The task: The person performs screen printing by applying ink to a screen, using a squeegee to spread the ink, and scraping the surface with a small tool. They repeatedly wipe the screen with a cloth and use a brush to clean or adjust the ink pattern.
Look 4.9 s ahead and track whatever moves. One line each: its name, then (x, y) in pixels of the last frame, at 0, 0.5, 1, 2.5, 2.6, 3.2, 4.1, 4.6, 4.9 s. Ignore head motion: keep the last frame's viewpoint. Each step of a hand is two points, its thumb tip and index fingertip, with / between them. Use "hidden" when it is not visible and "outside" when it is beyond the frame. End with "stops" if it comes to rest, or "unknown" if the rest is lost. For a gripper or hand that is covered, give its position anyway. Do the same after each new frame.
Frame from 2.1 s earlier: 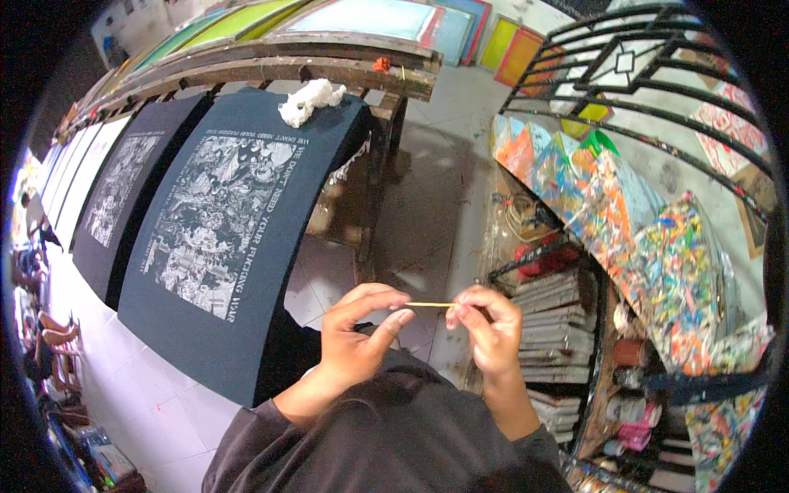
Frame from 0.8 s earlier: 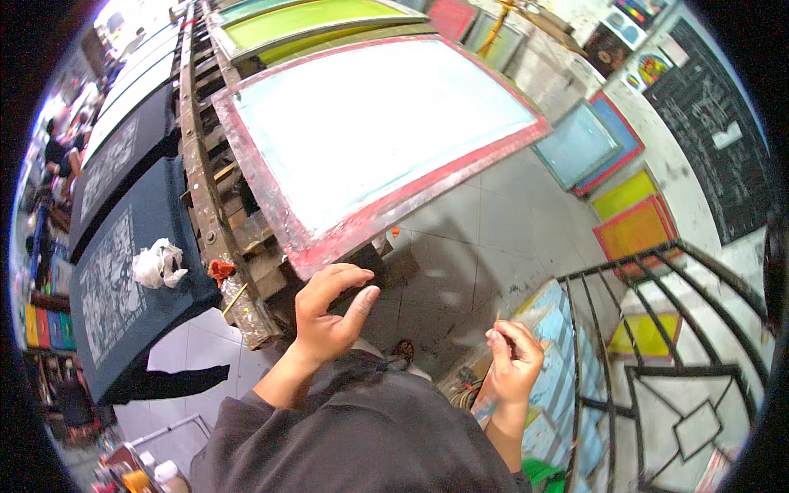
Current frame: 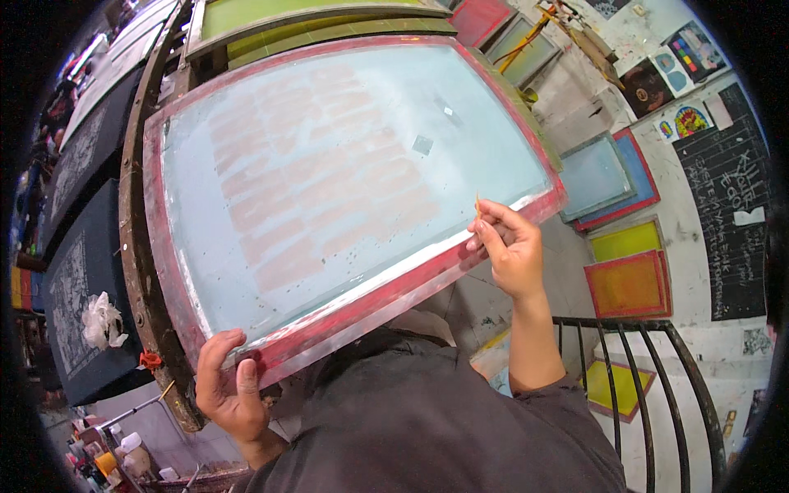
thin wooden stick: (478, 208) (427, 154) (426, 162) stops
left hand: (250, 359)/(237, 338) (448, 252)/(411, 206) (451, 247)/(401, 212) (448, 244)/(417, 210) (448, 244)/(417, 210) (446, 245)/(414, 207) (447, 238)/(413, 207) unknown
right hand: (478, 224)/(474, 203) (449, 162)/(438, 153) (450, 169)/(435, 159) (456, 176)/(438, 162) (456, 176)/(438, 161) (450, 173)/(434, 160) (452, 175)/(436, 159) (445, 170)/(432, 159) (446, 168)/(432, 158)

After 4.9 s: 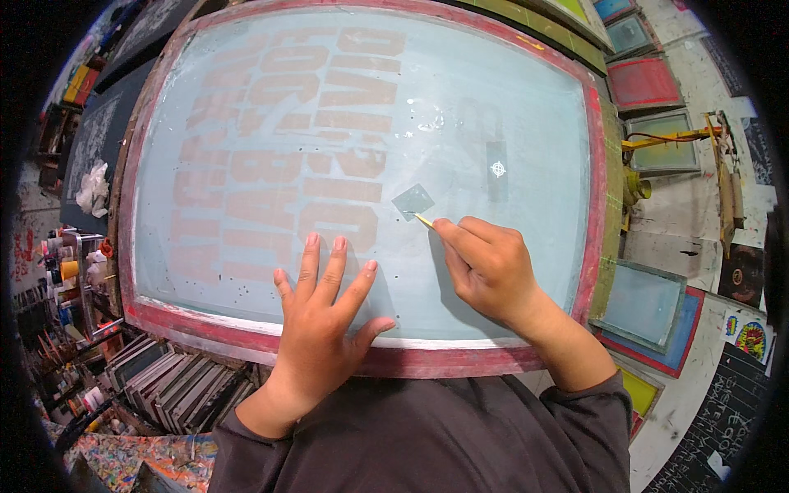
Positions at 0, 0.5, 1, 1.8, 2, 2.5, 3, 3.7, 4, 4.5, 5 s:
thin wooden stick: (425, 222) (434, 227) (431, 223) (426, 218) (426, 218) (424, 217) (406, 214) (468, 226) (468, 235) (428, 227) (418, 223)
right hand: (450, 243)/(437, 223) (453, 243)/(455, 238) (456, 240)/(455, 238) (449, 227)/(447, 223) (450, 228)/(449, 225) (448, 223)/(447, 223) (431, 224)/(430, 220) (482, 245)/(481, 239) (482, 254)/(479, 248) (441, 252)/(442, 246) (426, 247)/(430, 243)

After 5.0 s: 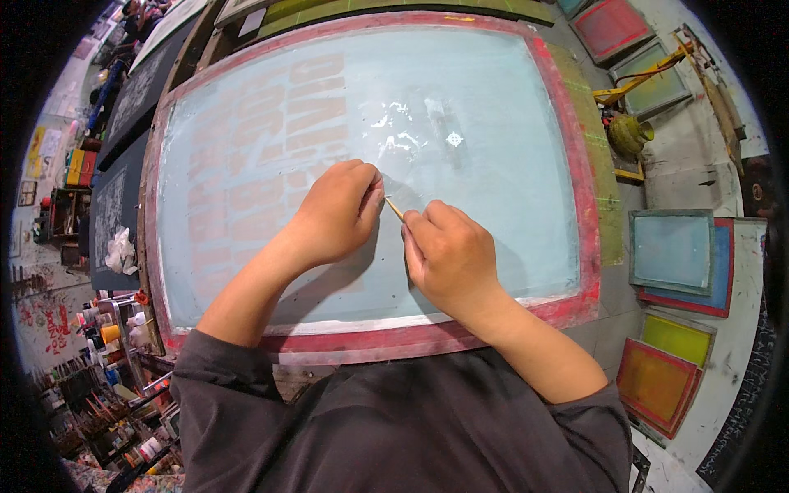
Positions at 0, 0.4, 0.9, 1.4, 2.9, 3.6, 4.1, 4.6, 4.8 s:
right hand: (409, 230)/(410, 225) (409, 229)/(413, 233) (405, 234)/(409, 234) (408, 228)/(411, 233) (405, 220)/(411, 228) (404, 222)/(415, 237) (403, 219)/(415, 234) (407, 213)/(419, 227) (411, 210)/(425, 225)

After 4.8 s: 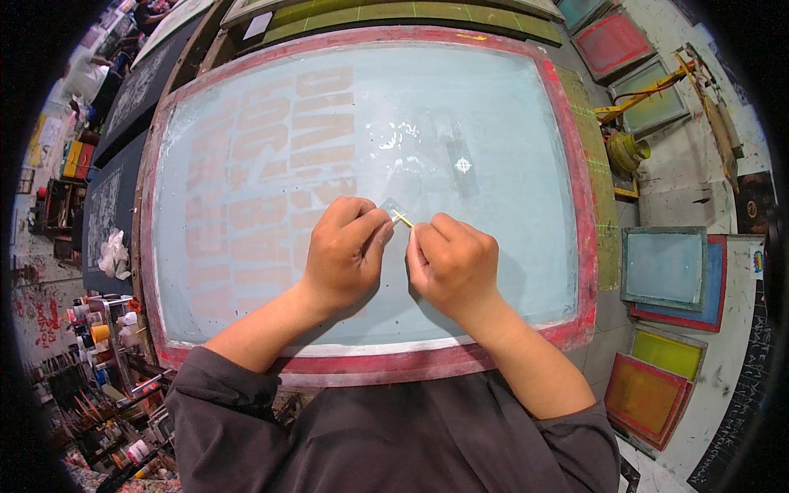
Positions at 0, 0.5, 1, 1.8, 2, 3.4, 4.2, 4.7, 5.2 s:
thin wooden stick: (404, 221) (408, 217) (408, 213) (409, 202) (431, 204) (408, 213) (406, 209) (394, 226) (424, 203)
left hand: (387, 228)/(386, 221) (388, 227)/(387, 223) (386, 229)/(387, 223) (385, 229)/(383, 222) (391, 230)/(387, 217) (376, 214)/(378, 213) (370, 210)/(373, 213) (371, 208)/(375, 211) (394, 226)/(386, 206)
right hand: (416, 234)/(430, 251) (423, 228)/(437, 241) (428, 216)/(440, 225) (435, 193)/(443, 196) (458, 204)/(461, 203) (427, 228)/(429, 226) (420, 227)/(423, 227) (413, 240)/(413, 240) (444, 211)/(442, 207)

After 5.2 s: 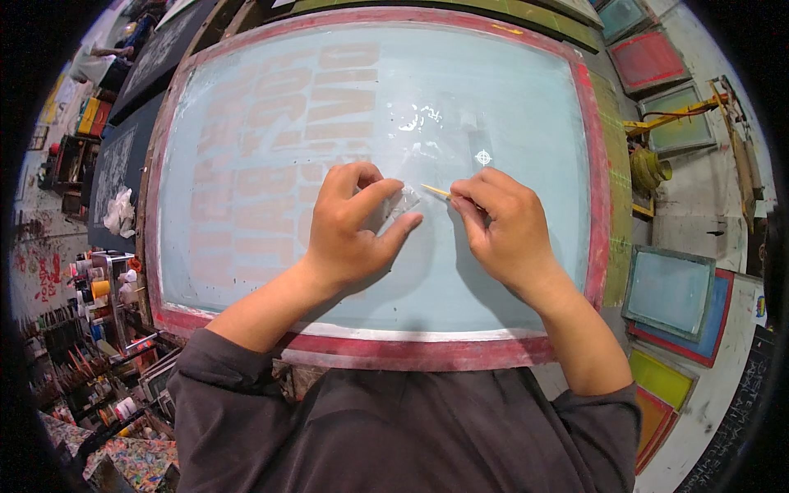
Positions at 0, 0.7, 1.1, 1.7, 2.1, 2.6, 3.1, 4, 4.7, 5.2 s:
thin wooden stick: (438, 192) (420, 202) (420, 200) (422, 197) (414, 201) (417, 208) (414, 208) (412, 200) (405, 209) (408, 194)
left hand: (404, 212)/(398, 191) (397, 214)/(399, 209) (398, 215)/(400, 210) (390, 210)/(386, 209) (389, 211)/(385, 209) (398, 217)/(397, 213) (398, 219)/(397, 215) (394, 223)/(393, 219) (379, 199)/(374, 201) (374, 194)/(371, 197)
right hand: (457, 203)/(456, 198) (442, 212)/(440, 207) (439, 211)/(441, 208) (445, 207)/(441, 202) (437, 213)/(438, 209) (437, 216)/(435, 212) (431, 217)/(429, 212) (432, 214)/(428, 208) (426, 222)/(429, 223) (423, 214)/(423, 217)

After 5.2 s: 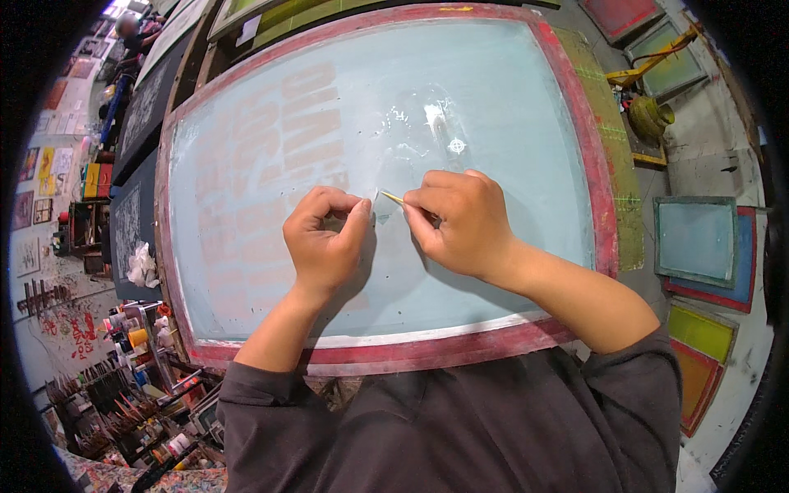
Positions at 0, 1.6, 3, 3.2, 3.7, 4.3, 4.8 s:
thin wooden stick: (393, 198) (388, 221) (385, 218) (387, 212) (386, 216) (383, 232) (381, 218)
right hand: (412, 214)/(412, 217) (409, 218)/(406, 221) (405, 215)/(403, 219) (405, 215)/(403, 219) (403, 216)/(403, 221) stops

